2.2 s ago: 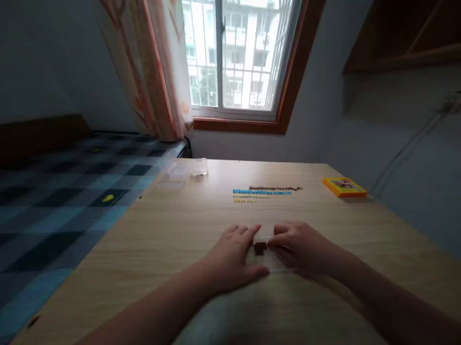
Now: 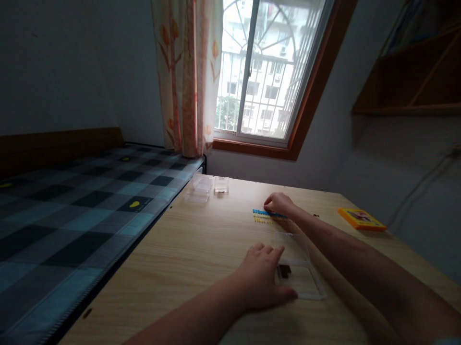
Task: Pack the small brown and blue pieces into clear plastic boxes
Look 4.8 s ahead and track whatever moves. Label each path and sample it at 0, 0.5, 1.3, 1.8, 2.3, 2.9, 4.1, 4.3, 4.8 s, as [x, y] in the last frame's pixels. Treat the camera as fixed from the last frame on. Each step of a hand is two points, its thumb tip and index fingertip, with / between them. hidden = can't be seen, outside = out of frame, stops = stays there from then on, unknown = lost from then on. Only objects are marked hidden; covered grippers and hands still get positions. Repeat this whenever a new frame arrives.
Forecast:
small brown piece: [265, 207] [300, 233] [299, 277] [293, 268] stops
left hand: [298, 302]/[284, 249] [297, 299]/[285, 248] [293, 297]/[287, 248] [292, 297]/[286, 248] [293, 296]/[287, 248] [292, 296]/[285, 248] [289, 292]/[285, 246] [289, 293]/[286, 247] [292, 295]/[285, 247]
right hand: [265, 206]/[266, 202] [302, 236]/[298, 236] [310, 282]/[307, 291] [304, 274]/[300, 283] [304, 273]/[300, 282] [303, 272]/[303, 284] [321, 227]/[314, 226] [312, 217]/[307, 216] [272, 203]/[273, 199]

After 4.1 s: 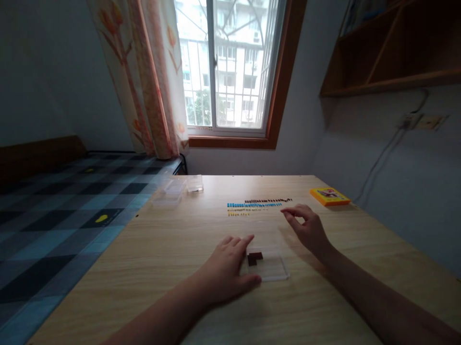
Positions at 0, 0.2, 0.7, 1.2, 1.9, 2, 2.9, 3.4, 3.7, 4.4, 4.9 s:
small brown piece: [246, 201] [246, 201] [246, 201] [246, 202] [269, 231] [275, 264] [265, 268] [260, 262] stops
small brown piece: [248, 201] [248, 201] [248, 201] [247, 202] [271, 232] [276, 266] [272, 267] stops
right hand: [286, 213]/[281, 213] [279, 205]/[275, 204] [247, 196]/[248, 192] [247, 199]/[247, 194] [271, 233]/[269, 235] [280, 262]/[276, 268] [271, 268]/[273, 279] [271, 264]/[264, 268] [267, 266]/[263, 272] [269, 264]/[264, 269] [276, 267]/[271, 274]

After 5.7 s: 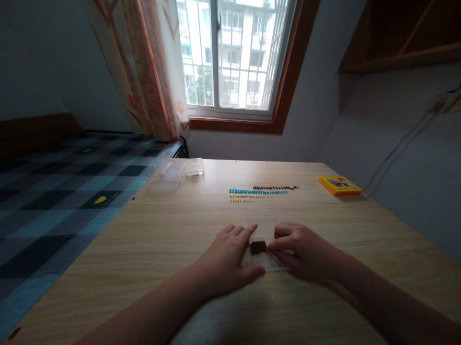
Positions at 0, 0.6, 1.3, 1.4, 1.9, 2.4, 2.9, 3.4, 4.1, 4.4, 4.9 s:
left hand: [260, 272]/[259, 228] [260, 272]/[258, 228] [259, 272]/[258, 228] [257, 271]/[257, 228] [255, 269]/[255, 227] [254, 270]/[255, 228] [251, 269]/[255, 228] stops
right hand: [275, 253]/[272, 261] [276, 253]/[272, 261] [282, 217]/[278, 220] [282, 213]/[277, 216] [287, 202]/[282, 204] [290, 183]/[285, 179] [299, 178]/[293, 174] [301, 181]/[295, 178] [297, 186]/[293, 188] [299, 185]/[294, 186] [295, 188]/[292, 188]

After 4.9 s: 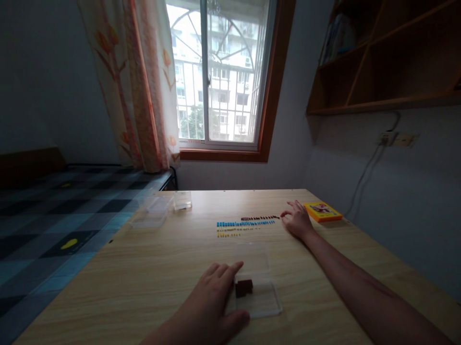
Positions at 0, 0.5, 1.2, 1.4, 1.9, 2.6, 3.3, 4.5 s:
left hand: [239, 319]/[244, 267] [240, 319]/[244, 267] [241, 320]/[246, 268] [241, 320]/[245, 268] [242, 321]/[247, 269] [242, 320]/[248, 271] [243, 321]/[247, 272] [244, 323]/[248, 276]

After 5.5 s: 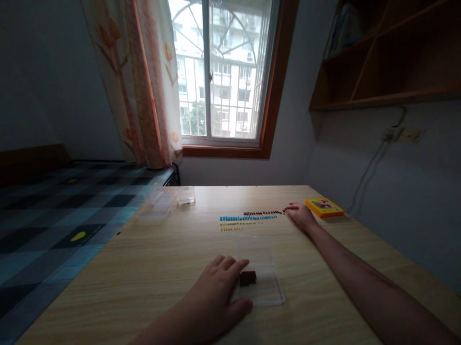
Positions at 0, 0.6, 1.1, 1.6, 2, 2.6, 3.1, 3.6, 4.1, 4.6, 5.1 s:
small brown piece: [284, 213] [284, 213] [283, 213] [291, 213] [279, 244] [261, 284] [264, 286] [264, 286] [265, 287] [258, 281] [258, 281]
right hand: [286, 207]/[287, 204] [287, 205]/[288, 202] [286, 208]/[286, 204] [289, 210]/[291, 212] [281, 246]/[279, 244] [266, 286]/[264, 291] [271, 287]/[267, 292] [273, 288]/[269, 295] [273, 289]/[269, 296] [266, 286]/[265, 292] [267, 285]/[266, 293]

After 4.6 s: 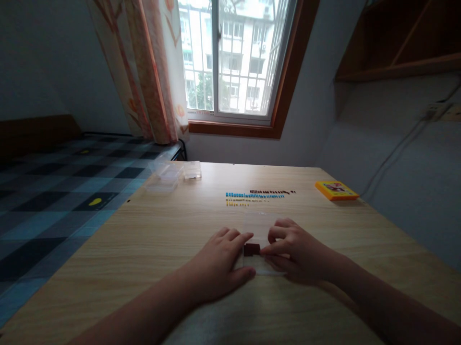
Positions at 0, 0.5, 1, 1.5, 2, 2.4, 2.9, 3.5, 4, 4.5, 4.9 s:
left hand: [251, 273]/[256, 239] [251, 272]/[255, 238] [251, 273]/[255, 238] [248, 270]/[254, 237] [246, 269]/[254, 238] [249, 269]/[255, 238] [245, 255]/[254, 232] [242, 253]/[252, 231] [241, 250]/[251, 228] stops
right hand: [267, 257]/[265, 262] [268, 257]/[267, 263] [268, 255]/[265, 262] [310, 191]/[305, 190] [297, 195]/[298, 192] [290, 193]/[290, 189] [294, 193]/[295, 189] [296, 196]/[297, 195] stops

